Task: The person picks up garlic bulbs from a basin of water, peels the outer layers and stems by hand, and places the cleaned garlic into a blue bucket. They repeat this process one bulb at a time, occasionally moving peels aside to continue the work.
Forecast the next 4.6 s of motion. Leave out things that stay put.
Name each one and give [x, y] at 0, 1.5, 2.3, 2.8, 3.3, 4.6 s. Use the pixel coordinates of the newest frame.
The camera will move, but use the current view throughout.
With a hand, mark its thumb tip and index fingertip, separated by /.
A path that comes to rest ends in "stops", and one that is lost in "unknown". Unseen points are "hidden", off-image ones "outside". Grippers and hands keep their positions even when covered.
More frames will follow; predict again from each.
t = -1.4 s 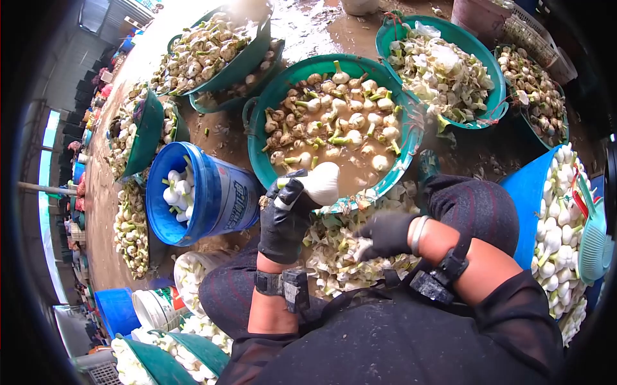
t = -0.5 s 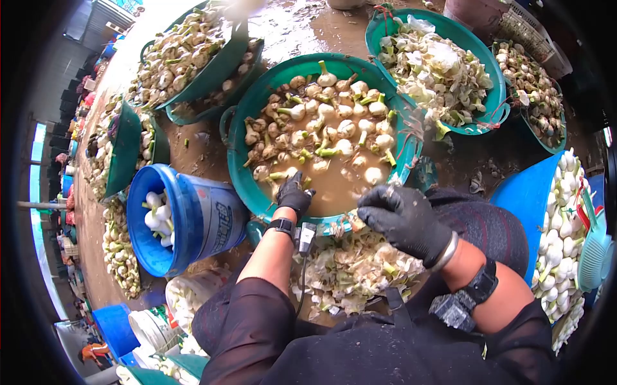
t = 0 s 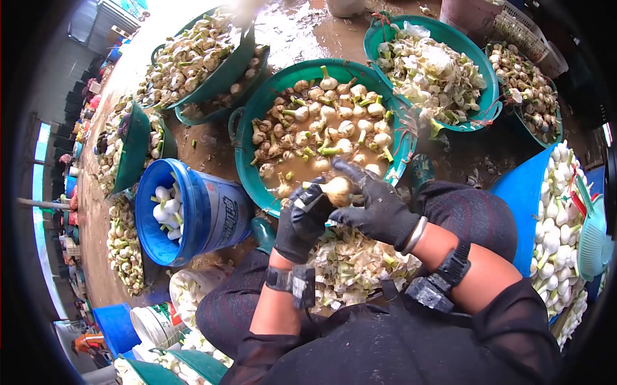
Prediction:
garlic bulb: [336, 191] [347, 221] [333, 206] [315, 206] [164, 201] hidden
garlic bulb: hidden [294, 174] [294, 174] [294, 174] [294, 174] [347, 188]
left hand: [326, 201]/[323, 187] [319, 218]/[325, 206] [317, 215]/[314, 203] [294, 208]/[301, 202] [242, 194]/[243, 185] [331, 190]/[333, 177]
right hand: [338, 213]/[340, 169] [345, 208]/[343, 200] [343, 218]/[340, 201] [355, 231]/[357, 224] [367, 245]/[369, 238] [337, 209]/[344, 168]

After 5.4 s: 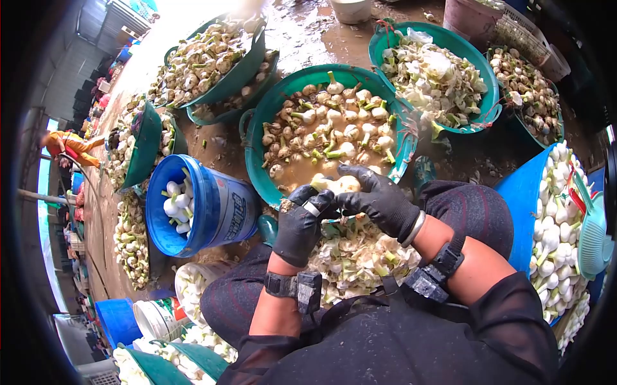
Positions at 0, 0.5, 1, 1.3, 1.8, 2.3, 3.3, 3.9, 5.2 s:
garlic bulb: [346, 187] [350, 203] [313, 189] [327, 196] [334, 202] [331, 203] [171, 198] hidden hidden
garlic bulb: hidden hidden hidden hidden hidden hidden [322, 193] [326, 180] [328, 231]
left hand: [326, 201]/[329, 199] [322, 208]/[322, 191] [289, 195]/[294, 184] [308, 199]/[309, 191] [314, 197]/[317, 195] [318, 199]/[317, 197] [194, 201]/[212, 188] [322, 191]/[326, 186] [315, 214]/[315, 190]
right hand: [344, 194]/[339, 172] [347, 191]/[337, 201] [347, 251]/[342, 241] [340, 207]/[339, 186] [352, 212]/[352, 207] [342, 208]/[346, 196] [357, 239]/[361, 227] [348, 205]/[342, 169] [349, 201]/[329, 212]

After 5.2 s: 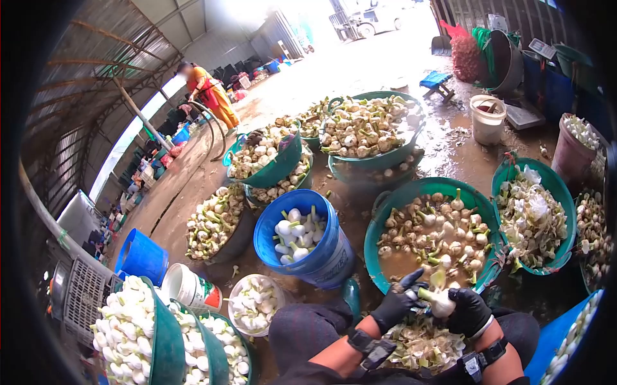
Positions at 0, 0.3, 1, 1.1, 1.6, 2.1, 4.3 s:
garlic bulb: [442, 303] [437, 305] [414, 279] [416, 278] [428, 287] hidden hidden
left hand: [423, 294]/[429, 279] [428, 299]/[435, 285] [392, 276]/[396, 273] [396, 278]/[401, 274] [410, 287]/[416, 281] [392, 271]/[393, 262] [417, 301]/[424, 296]
right hand: [453, 293]/[435, 296] [442, 298]/[431, 288] [435, 338]/[430, 328] [432, 334]/[431, 320] [456, 288]/[455, 285] [434, 335]/[433, 329] [448, 285]/[436, 298]

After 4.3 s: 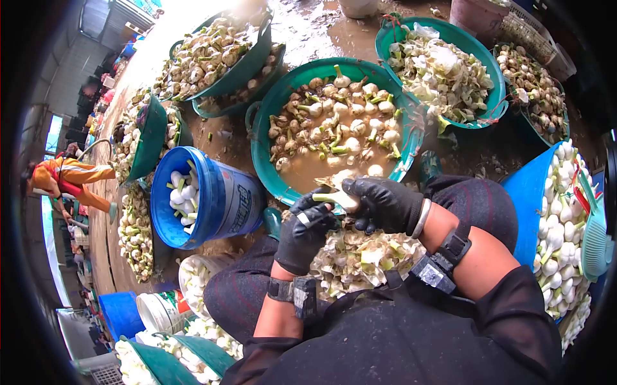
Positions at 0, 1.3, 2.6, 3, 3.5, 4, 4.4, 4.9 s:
garlic bulb: [348, 197] [186, 229] hidden hidden hidden hidden hidden hidden
garlic bulb: [375, 171] [375, 171] [375, 171] [378, 169] [350, 196] [334, 192] [317, 200] [298, 221]
left hand: [325, 213]/[330, 203] [173, 240]/[175, 230] [275, 185]/[278, 175] [385, 176]/[377, 167] [348, 197]/[355, 186] [339, 217]/[346, 212] [329, 221]/[311, 180] [313, 228]/[292, 198]
right hand: [347, 182]/[342, 203] [383, 147]/[376, 139] [386, 95]/[375, 90] [400, 92]/[394, 90] [366, 167]/[354, 152] [345, 200]/[334, 179] [329, 198]/[320, 180] [315, 215]/[316, 212]

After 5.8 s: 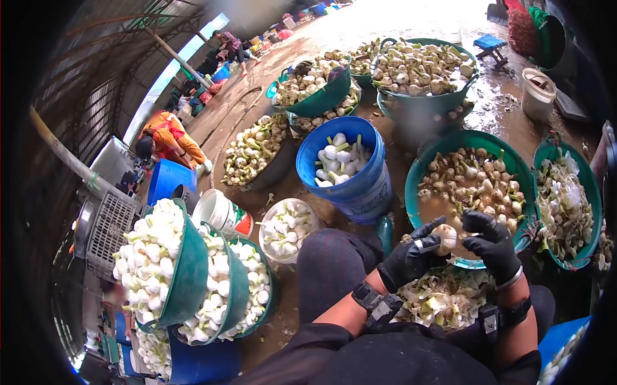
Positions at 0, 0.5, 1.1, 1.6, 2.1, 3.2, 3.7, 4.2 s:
garlic bulb: [443, 239] [447, 240] [451, 240] [451, 238] [460, 240] hidden hidden hidden
garlic bulb: hidden hidden hidden hidden hidden [479, 219] [496, 225] [505, 226]
left hand: [436, 238]/[444, 219] [451, 247]/[453, 221] [455, 255]/[455, 220] [459, 249]/[457, 219] [443, 236]/[455, 225] [481, 233]/[477, 226] [486, 224]/[487, 224] [479, 228]/[489, 222]
right hand: [470, 241]/[470, 218] [465, 241]/[462, 235] [468, 238]/[468, 237] [463, 238]/[464, 237] [476, 223]/[474, 224] [550, 217]/[546, 214] [518, 231]/[520, 220] [495, 235]/[499, 211]

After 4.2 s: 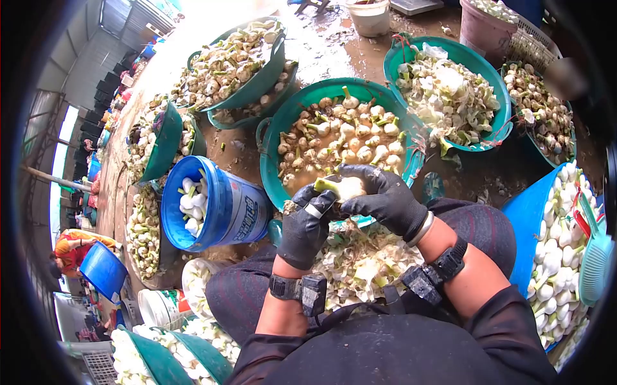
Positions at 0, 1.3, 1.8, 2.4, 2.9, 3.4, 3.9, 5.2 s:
garlic bulb: [350, 190] [359, 209] [357, 200] [338, 208] [356, 196] [353, 197] [357, 194] [327, 193]
left hand: [330, 202]/[336, 190] [338, 206]/[341, 193] [318, 211]/[316, 193] [317, 202]/[320, 190] [347, 216]/[344, 192] [330, 204]/[334, 185] [332, 202]/[337, 186] [305, 196]/[311, 193]
right hand: [346, 205]/[340, 171] [361, 176]/[344, 196] [363, 177]/[349, 189] [354, 246]/[359, 221] [367, 183]/[350, 184] [351, 215]/[348, 178] [353, 210]/[354, 174] [358, 243]/[359, 238]

